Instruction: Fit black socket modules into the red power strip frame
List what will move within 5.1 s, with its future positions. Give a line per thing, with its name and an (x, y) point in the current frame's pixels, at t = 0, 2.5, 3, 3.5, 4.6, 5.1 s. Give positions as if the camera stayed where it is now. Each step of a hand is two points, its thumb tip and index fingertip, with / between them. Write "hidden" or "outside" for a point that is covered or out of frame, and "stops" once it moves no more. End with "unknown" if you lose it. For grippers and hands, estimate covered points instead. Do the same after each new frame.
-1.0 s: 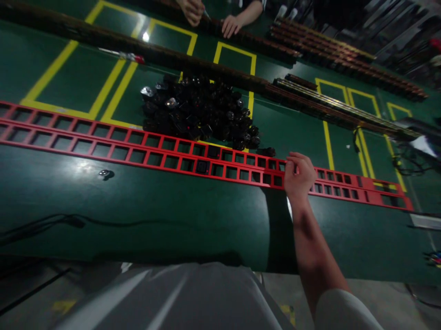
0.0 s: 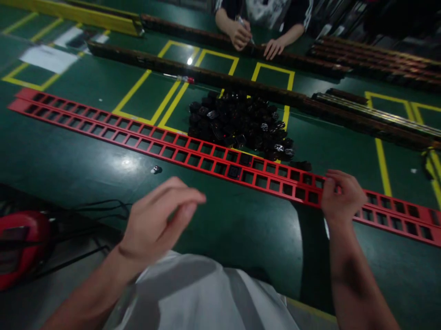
right hand: (330, 178)/(324, 177) (332, 179)/(325, 175) (333, 180)/(326, 176) (333, 179)/(327, 176) (331, 178)/(322, 177) (305, 188)/(300, 183)

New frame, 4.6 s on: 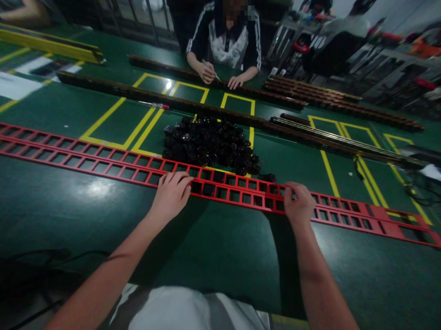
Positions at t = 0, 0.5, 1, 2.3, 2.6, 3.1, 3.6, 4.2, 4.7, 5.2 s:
black socket module: hidden hidden hidden hidden hidden hidden (202, 161) (205, 165) (197, 167) (198, 177)
left hand: (189, 185)/(193, 178) (197, 181)/(202, 179) (185, 179)/(192, 180) (195, 188)/(195, 170) (195, 187)/(194, 168) (196, 188)/(194, 168) (202, 164)/(199, 154) (205, 169)/(210, 161) (190, 169)/(198, 158) (195, 179)/(206, 171)
right hand: (289, 187)/(283, 186) (272, 197)/(268, 194) (263, 197)/(263, 196) (268, 180)/(267, 173) (271, 181)/(268, 176) (274, 186)/(265, 172) (252, 178)/(246, 176) (221, 174)/(216, 170) (220, 175)/(214, 172) (219, 175)/(214, 174)

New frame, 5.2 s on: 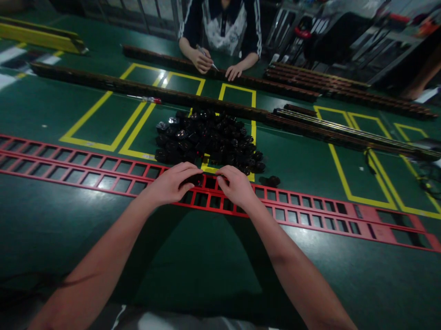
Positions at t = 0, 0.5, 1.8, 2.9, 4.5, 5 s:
black socket module: (271, 182) (271, 182) (271, 182) (262, 165) hidden hidden
black socket module: (195, 180) (197, 181) (195, 180) (194, 180) (185, 180) (185, 180)
left hand: (192, 182)/(204, 173) (193, 183)/(205, 174) (202, 187)/(202, 175) (202, 186)/(202, 175) unknown
right hand: (219, 176)/(214, 176) (219, 176)/(214, 177) (217, 179)/(214, 179) (257, 172)/(253, 167) (215, 186)/(219, 181) (215, 185)/(219, 180)

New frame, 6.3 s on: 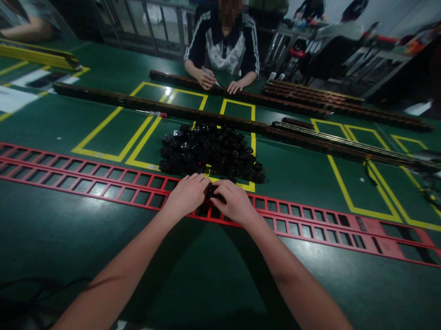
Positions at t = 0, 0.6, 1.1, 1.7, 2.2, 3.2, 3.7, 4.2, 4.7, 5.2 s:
black socket module: hidden hidden hidden hidden hidden hidden hidden (231, 186) (228, 184) (222, 187)
left hand: (201, 188)/(206, 187) (201, 188)/(206, 187) (203, 188)/(207, 188) (203, 186)/(207, 186) (206, 186)/(209, 185) (208, 187)/(207, 188) (211, 190)/(207, 189) stops
right hand: (213, 198)/(214, 197) (212, 198)/(213, 198) (212, 199)/(212, 199) (212, 198)/(210, 194) (212, 197)/(209, 195) (213, 194)/(212, 196) (221, 186)/(218, 188) (229, 184)/(227, 183) (233, 190)/(222, 182) (226, 193)/(220, 183)

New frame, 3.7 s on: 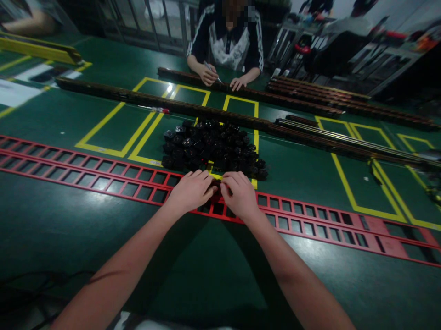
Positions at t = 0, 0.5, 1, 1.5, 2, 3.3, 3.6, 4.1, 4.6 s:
black socket module: hidden (234, 182) (230, 181) (225, 183) (220, 185) (217, 188) stops
right hand: (224, 183)/(221, 185) (232, 181)/(230, 179) (235, 186)/(225, 179) (228, 190)/(222, 180) (225, 185)/(218, 176) (224, 193)/(223, 195) (225, 187)/(226, 190) (227, 192)/(229, 193) (226, 196)/(227, 200)

